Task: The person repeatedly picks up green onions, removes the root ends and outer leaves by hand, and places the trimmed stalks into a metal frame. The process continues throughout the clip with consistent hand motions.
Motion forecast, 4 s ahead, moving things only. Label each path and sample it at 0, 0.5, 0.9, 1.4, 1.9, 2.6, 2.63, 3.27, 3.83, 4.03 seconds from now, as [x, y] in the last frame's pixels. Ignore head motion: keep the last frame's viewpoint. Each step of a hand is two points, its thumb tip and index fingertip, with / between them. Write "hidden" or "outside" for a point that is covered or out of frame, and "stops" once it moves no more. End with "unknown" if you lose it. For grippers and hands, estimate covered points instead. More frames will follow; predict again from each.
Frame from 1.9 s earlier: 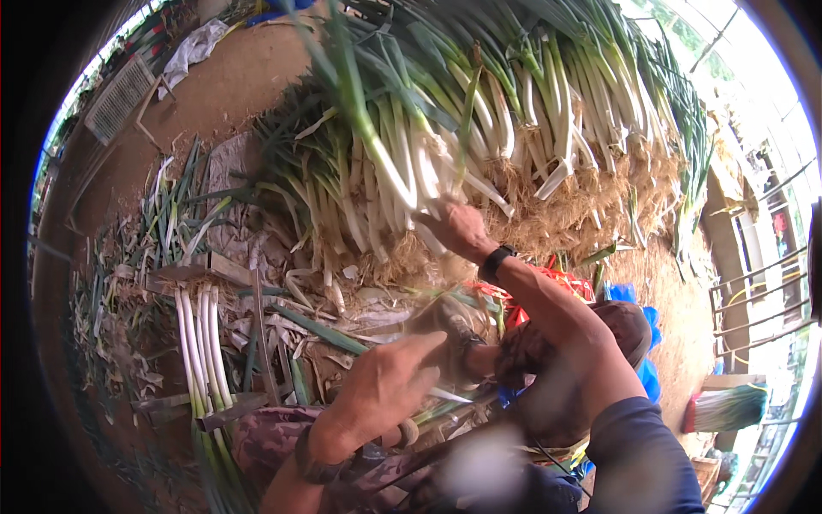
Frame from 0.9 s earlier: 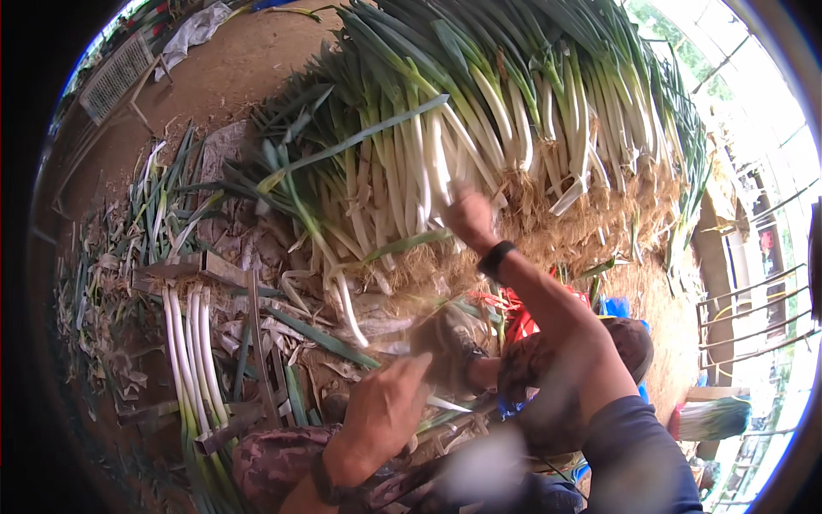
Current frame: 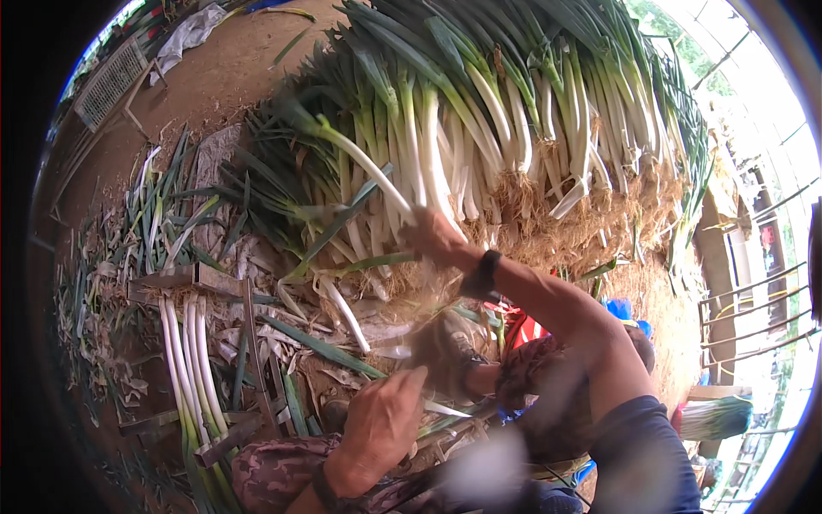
bunch of three green onions: [353, 152] [388, 151] [421, 139] [401, 146] [388, 144] [404, 147] [411, 145] [441, 448] [551, 447] [487, 429]
left hand: [418, 397]/[419, 371] [417, 402]/[419, 371] [418, 397]/[420, 375] [414, 400]/[417, 384] [414, 413]/[418, 385] [421, 397]/[419, 395] [416, 394]/[414, 392] [551, 383]/[536, 393] [555, 404]/[550, 376] [513, 424]/[510, 391]
right hand: [405, 231]/[408, 231] [496, 189]/[505, 155] [474, 192]/[484, 185] [421, 217]/[426, 207] [401, 217]/[417, 193] [453, 210]/[453, 207] [466, 201]/[467, 199] [727, 392]/[726, 392] [705, 391]/[705, 404] unknown

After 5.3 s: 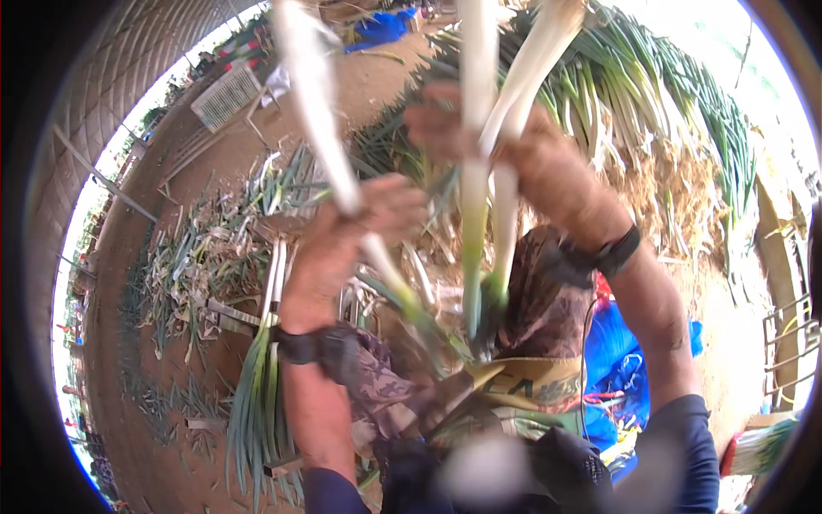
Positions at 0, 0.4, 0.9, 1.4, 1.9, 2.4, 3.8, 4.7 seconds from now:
bunch of three green onions: [469, 238] [468, 264] [459, 305] [439, 287] [448, 293] [382, 216] [288, 332] [306, 312]
strip of white onion skin: hidden [470, 196] [459, 258] [407, 238] [153, 177] hidden hidden hidden
left hand: [397, 206]/[407, 182] [451, 256]/[449, 211] [374, 216]/[369, 216] [395, 252]/[365, 234] [194, 173]/[201, 165] [445, 221]/[323, 183] [301, 360]/[277, 346] [324, 355]/[308, 328]
right hand: [457, 141]/[429, 100] [457, 224]/[417, 196] [446, 306]/[404, 285] [400, 259]/[389, 250] [399, 259]/[396, 249] [317, 153]/[308, 139] [321, 280]/[324, 292] [315, 291]/[321, 284]

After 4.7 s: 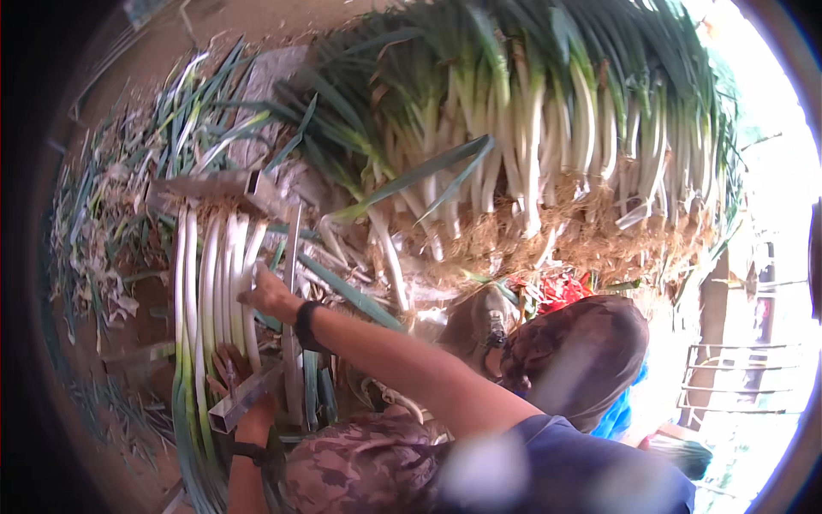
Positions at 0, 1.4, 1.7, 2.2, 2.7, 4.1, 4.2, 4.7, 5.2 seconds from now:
green onion with short leaves: hidden [468, 488] [269, 501] [333, 477] [361, 157] hidden hidden hidden hidden
long green onion: hidden hidden hidden hidden hidden [750, 271] [770, 348] [702, 494] hidden
left hand: [266, 383]/[239, 349] [398, 392]/[357, 336] [349, 513]/[275, 432] [382, 435]/[358, 381] [241, 287]/[210, 233] [474, 306]/[451, 242] [533, 308]/[513, 229] [607, 354]/[670, 331] unknown
right hand: [243, 295]/[249, 278] outside [455, 416]/[446, 397] outside/[506, 481] [375, 217]/[334, 189] [732, 311]/[744, 283] [760, 389]/[764, 355] [740, 474]/[738, 440] unknown

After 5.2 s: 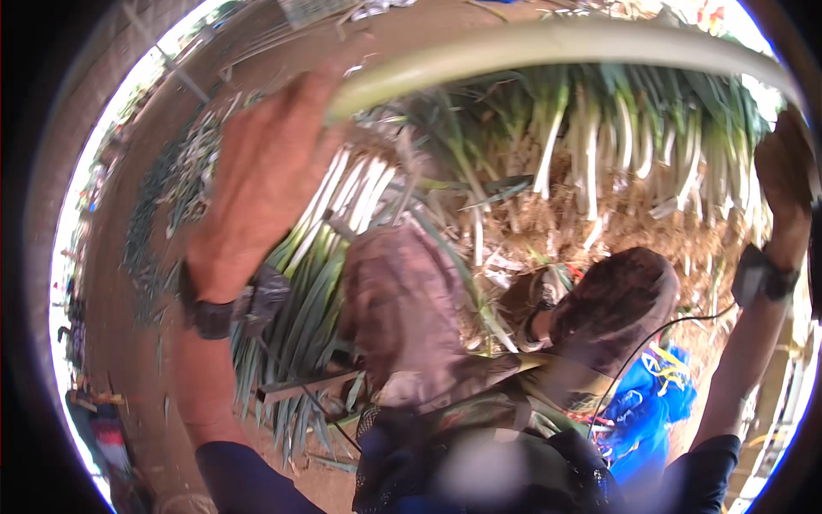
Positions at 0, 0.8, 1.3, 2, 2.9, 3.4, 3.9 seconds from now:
long green onion: [405, 75] [316, 276] [360, 249] [363, 249] [358, 249] [363, 239] [366, 234]
left hand: [337, 121]/[350, 58] [301, 318]/[297, 280] [351, 279]/[355, 269] [357, 284]/[362, 284] [343, 322]/[342, 313] [315, 334]/[321, 320] [322, 303]/[318, 293]
right hand: [736, 134]/[715, 92] [371, 293]/[354, 284] [362, 295]/[348, 278] [360, 218]/[360, 224] [364, 215]/[360, 220] [383, 198]/[396, 190] [537, 190]/[542, 192]

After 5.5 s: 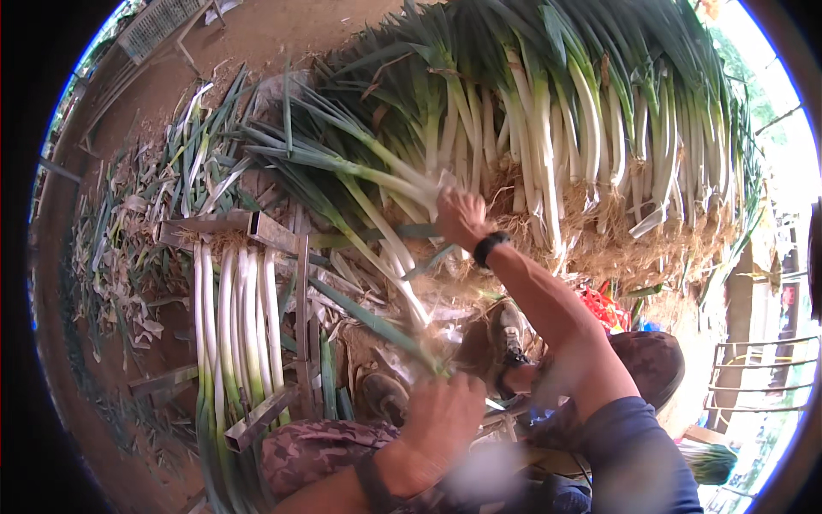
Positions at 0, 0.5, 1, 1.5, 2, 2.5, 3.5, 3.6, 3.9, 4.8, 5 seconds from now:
bunch of three green onions: [385, 173] [337, 236] [356, 278] [341, 284] [406, 310] [396, 353] outside outside [601, 480] [660, 509] [646, 493]
left hand: [472, 405]/[468, 387] [389, 301]/[343, 283] [403, 346]/[393, 331] [400, 345]/[402, 339] [426, 379]/[439, 369] [410, 380]/[419, 368] outside/[582, 501] outside/[600, 480] [609, 480]/[606, 439] outside/[604, 477] outside/[589, 464]
right hand: [430, 222]/[444, 190] [365, 352]/[358, 333] [418, 207]/[433, 208] [572, 168]/[523, 173] [462, 393]/[459, 381] outside unknown

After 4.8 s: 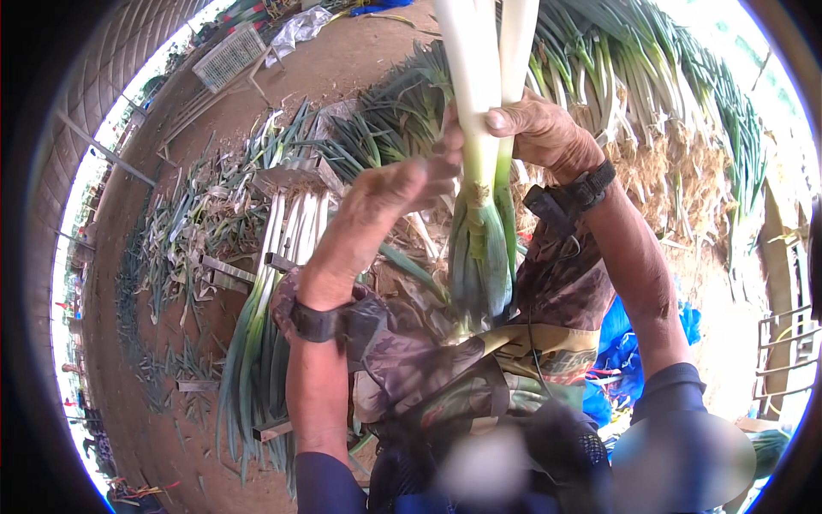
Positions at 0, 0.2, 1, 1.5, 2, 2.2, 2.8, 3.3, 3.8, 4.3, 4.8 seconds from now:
bunch of three green onions: [484, 161] [481, 168] [450, 201] [323, 27] [98, 408] [182, 378] [264, 263] [260, 267] [259, 266] [258, 272] [257, 278]
left hand: [418, 171]/[457, 177] [477, 198]/[469, 201] [495, 225]/[476, 191] [384, 79]/[370, 58] [117, 410]/[114, 412] [192, 394]/[188, 395] [264, 278]/[260, 277] [258, 276]/[252, 268] [265, 284]/[242, 259] [260, 327]/[238, 292] [261, 317]/[234, 291]
right hand: [483, 122]/[438, 112] [485, 123]/[443, 116] [427, 171]/[405, 153] outside [312, 146]/[308, 140] [333, 194]/[333, 192] [262, 229]/[273, 227] [276, 236]/[276, 246] [256, 240]/[278, 227] [258, 241]/[263, 234] [282, 250]/[285, 252]

